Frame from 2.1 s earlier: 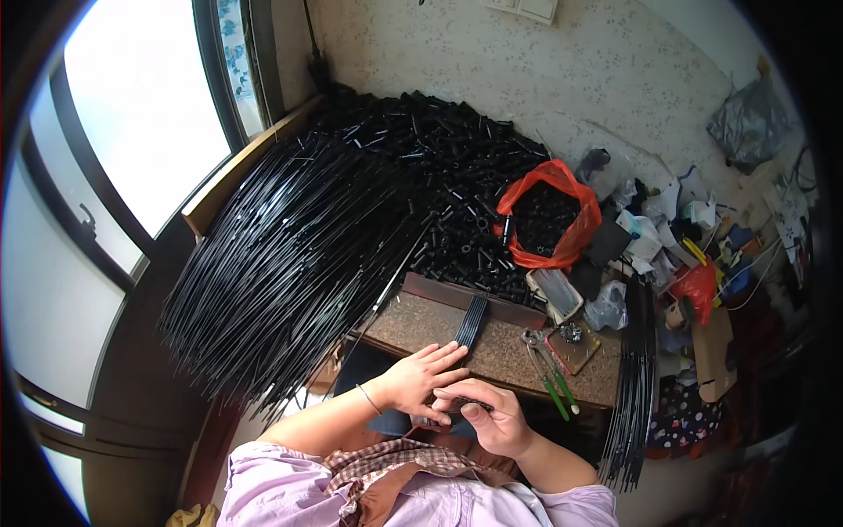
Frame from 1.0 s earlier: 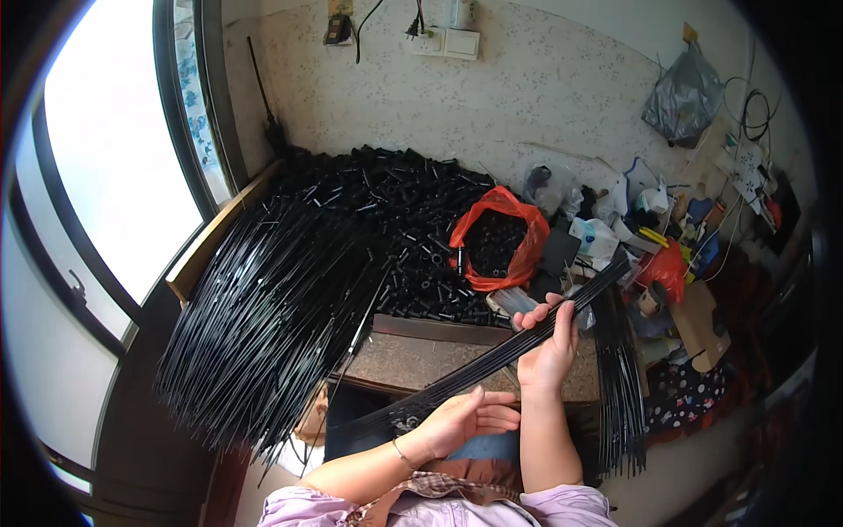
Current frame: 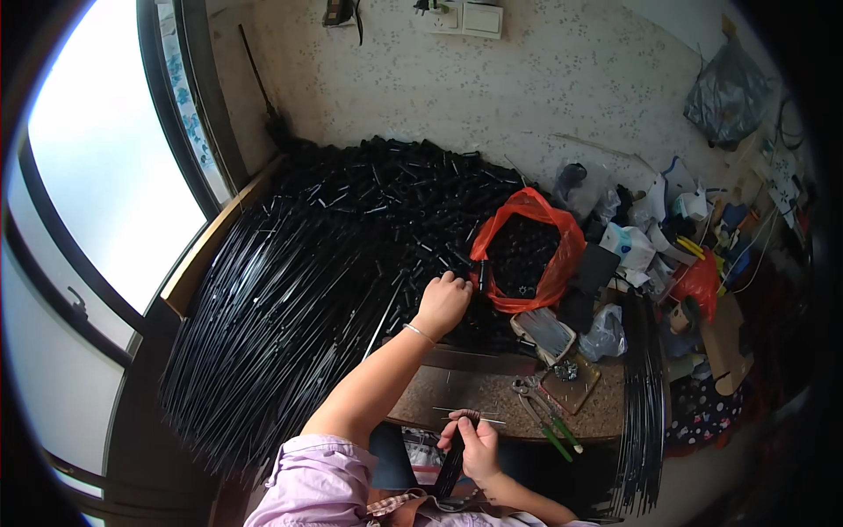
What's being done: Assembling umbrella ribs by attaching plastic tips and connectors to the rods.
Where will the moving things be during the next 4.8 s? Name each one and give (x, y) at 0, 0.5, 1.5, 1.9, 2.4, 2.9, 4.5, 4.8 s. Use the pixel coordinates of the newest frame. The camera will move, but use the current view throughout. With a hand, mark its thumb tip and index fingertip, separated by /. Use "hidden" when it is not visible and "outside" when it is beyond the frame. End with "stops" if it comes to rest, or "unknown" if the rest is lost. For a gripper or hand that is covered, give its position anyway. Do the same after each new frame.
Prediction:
bundle of black umbrella ribs: (454, 457) (444, 472) (444, 492) (439, 496) stops
black plastic tubular runner: hidden (444, 308) (393, 421) (402, 428) (412, 448) (409, 441) (441, 415) (443, 414)
left hand: (464, 304)/(469, 285) (442, 330)/(434, 318) (426, 428)/(427, 415) (430, 435)/(439, 425) (443, 453)/(442, 430) (437, 453)/(437, 437) (442, 429)/(450, 410) (439, 423)/(442, 408)
right hand: (464, 418)/(452, 417) (457, 421)/(449, 415) (465, 435)/(464, 431) (452, 444)/(461, 435) (451, 443)/(459, 437) (448, 444)/(445, 440) (445, 449)/(440, 451) (448, 444)/(439, 441)

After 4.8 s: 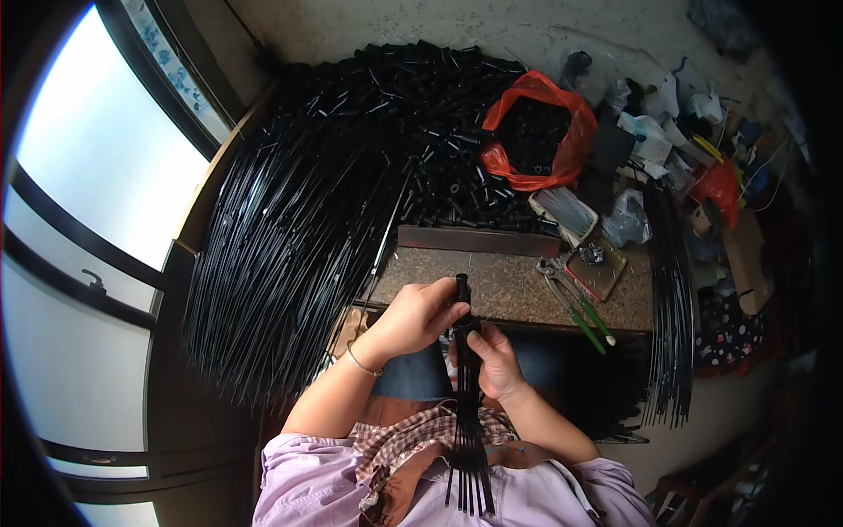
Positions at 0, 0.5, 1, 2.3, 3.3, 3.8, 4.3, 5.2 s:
bundle of black umbrella ribs: (468, 402) (468, 409) (468, 412) (461, 407) (468, 337) (450, 348) (460, 332) (447, 302)
black plastic tubular runner: (464, 298) (457, 319) (458, 324) (492, 317) (491, 305) (467, 327) (467, 300) (457, 285)
left hand: (460, 308)/(461, 292) (456, 325)/(464, 315) (455, 330)/(460, 322) (482, 356)/(479, 329) (493, 338)/(484, 308) (463, 361)/(471, 335) (476, 337)/(480, 320) (496, 313)/(485, 306)
right hand: (472, 333)/(462, 331) (470, 348)/(460, 346) (474, 359)/(454, 351) (493, 346)/(485, 330) (482, 335)/(488, 319) (465, 360)/(477, 340) (466, 339)/(483, 323) (573, 335)/(579, 311)

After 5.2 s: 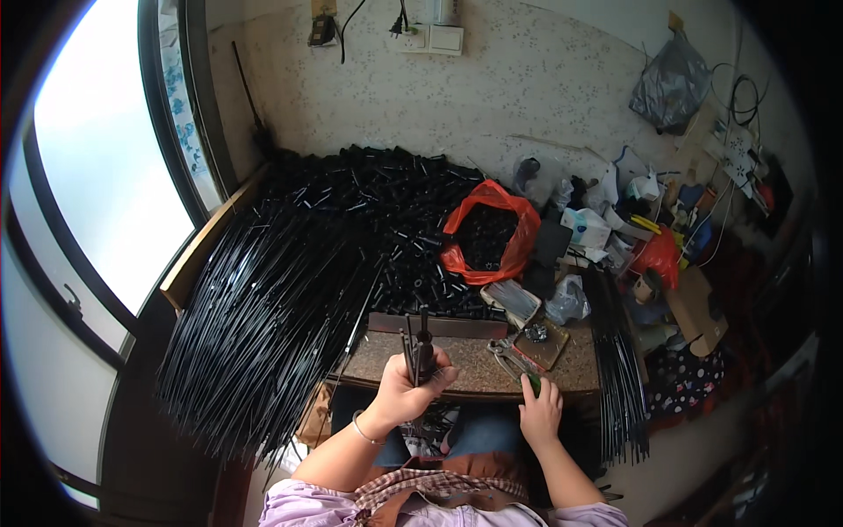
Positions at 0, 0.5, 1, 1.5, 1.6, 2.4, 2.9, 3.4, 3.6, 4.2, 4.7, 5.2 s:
bundle of black umbrella ribs: (416, 365) (408, 354) (427, 359) (429, 358) (417, 359) (421, 358) (402, 363) (388, 355) (384, 366) (380, 363) (389, 357) (390, 359)
green-handled pincers: (516, 365) (494, 393) (471, 428) (476, 421) (476, 401) (478, 426) (471, 410) (485, 379) (502, 366) (472, 402) (480, 385) (474, 393)
black plastic tubular runner: (424, 352) (412, 331) (440, 346) (444, 342) (436, 342) (442, 345) (406, 344) (390, 338) (391, 355) (389, 351) (401, 341) (404, 341)
left hand: (455, 372)/(446, 367) (459, 389)/(428, 307) (470, 415)/(462, 350) (471, 411)/(463, 350) (463, 405)/(448, 343) (466, 401)/(446, 353) (462, 387)/(445, 340) (426, 364)/(412, 347) (423, 388)/(415, 363) (405, 380)/(407, 366) (431, 364)/(421, 343) (444, 397)/(427, 347)
right hand: (525, 401)/(529, 379) (515, 427)/(525, 416) (487, 467)/(466, 460) (476, 473)/(461, 458) (488, 422)/(489, 390) (485, 451)/(463, 430) (462, 437)/(465, 423) (498, 433)/(502, 410) (520, 425)/(521, 409) (516, 437)/(510, 415) (504, 409)/(506, 375) (499, 401)/(505, 378)

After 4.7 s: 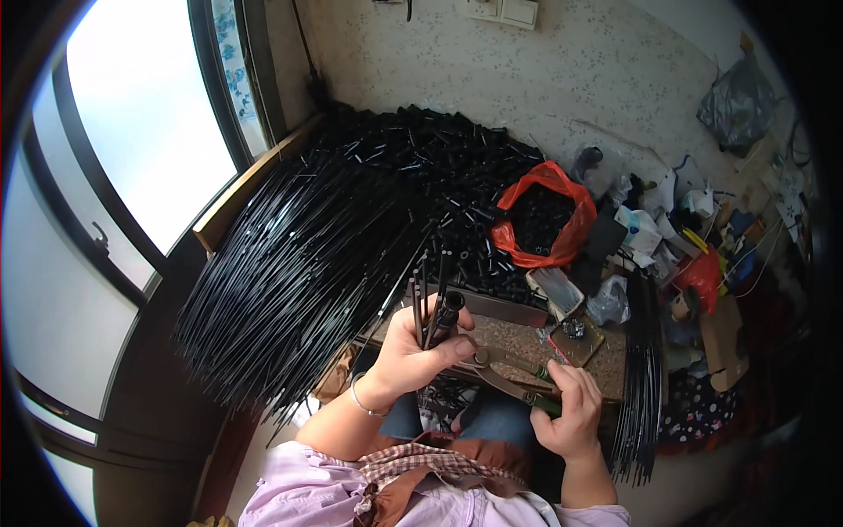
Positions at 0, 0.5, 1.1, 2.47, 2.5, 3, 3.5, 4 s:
bundle of black umbrella ribs: (432, 332) (432, 335) (443, 333) (457, 342) (457, 340) (477, 358) (491, 370) (489, 376)
green-handled pincers: (516, 377) (506, 383) (496, 397) (561, 311) (555, 310) (600, 307) (587, 343) (595, 353)
black plastic tubular runner: (448, 316) (451, 317) (461, 316) (464, 338) (464, 337) (488, 356) (510, 358) (504, 365)
left hand: (475, 347)/(468, 322) (483, 385)/(474, 327) (491, 390)/(484, 328) (501, 372)/(488, 336) (503, 372)/(489, 338) (510, 388)/(504, 356) (533, 402)/(527, 339) (531, 406)/(519, 336)
right hand: (534, 406)/(545, 371) (531, 397)/(543, 374) (501, 425)/(506, 400) (567, 340)/(577, 329) (566, 340)/(575, 329) (574, 333)/(584, 329) (516, 386)/(532, 370) (514, 385)/(533, 372)

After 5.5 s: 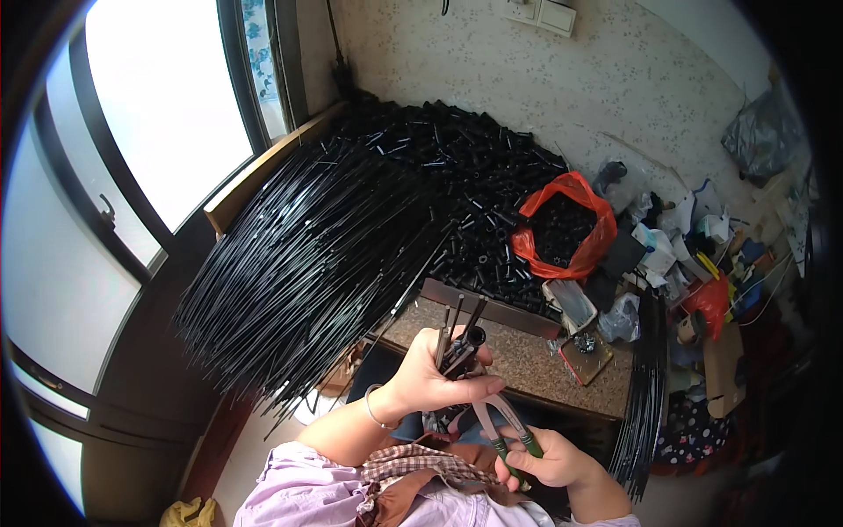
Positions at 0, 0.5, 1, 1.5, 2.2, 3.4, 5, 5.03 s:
bundle of black umbrella ribs: (454, 356) (449, 353) (449, 357) (410, 349) (540, 406) (526, 378) (499, 405) (501, 405)
green-handled pincers: (501, 424) (506, 410) (499, 414) (541, 368) (565, 372) stops
black plastic tubular runner: (469, 347) (462, 344) (463, 350) (422, 350) hidden hidden hidden hidden
small black plastic notched cap: hidden hidden hidden hidden hidden (563, 259) (527, 381) (528, 382)
left hand: (498, 387)/(484, 363) (502, 397)/(491, 352) (509, 392)/(486, 366) (467, 373)/(441, 362) (400, 356)/(420, 365) (561, 254)/(562, 250) (515, 376)/(524, 368) (515, 377)/(523, 370)
right hand: (507, 456)/(486, 433) (498, 439)/(505, 402) (489, 443)/(491, 418) (537, 389)/(556, 383) (689, 423)/(682, 375) (588, 332)/(583, 325) (530, 391)/(538, 374) (530, 393)/(539, 376)

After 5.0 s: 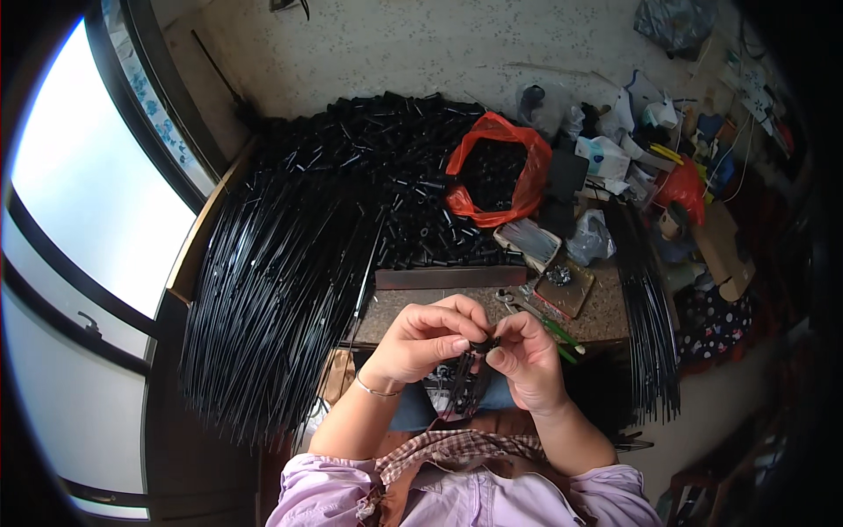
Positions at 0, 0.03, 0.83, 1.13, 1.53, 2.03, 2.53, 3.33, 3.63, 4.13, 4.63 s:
bundle of black umbrella ribs: (462, 379) (463, 379) (466, 383) (452, 366) (454, 399) (465, 384) (455, 396) (411, 377) (400, 369) (409, 357) (416, 360)
green-handled pincers: (540, 323) (540, 323) (540, 323) (540, 323) (540, 323) (540, 323) (524, 326) (479, 397) (484, 359) (493, 358) (496, 365)
small black plastic notched cap: (483, 347) (484, 347) (498, 341) (474, 350) (455, 376) (460, 351) (452, 371) (409, 340) (392, 327) (406, 329) (417, 336)
left hand: (464, 347)/(472, 336) (465, 347)/(472, 338) (481, 350)/(478, 336) (486, 366)/(469, 335) (430, 382)/(481, 373) (461, 361)/(471, 354) (484, 390)/(489, 371) (393, 330)/(443, 302) (415, 317)/(422, 280) (464, 357)/(437, 295) (472, 378)/(452, 307)
right hand: (492, 355)/(497, 335) (492, 357)/(498, 336) (504, 351)/(503, 329) (488, 358)/(487, 345) (460, 397)/(476, 314) (476, 372)/(487, 365) (542, 366)/(541, 347) (531, 415)/(514, 427) (502, 394)/(500, 354) (511, 386)/(508, 348) (504, 392)/(506, 359)

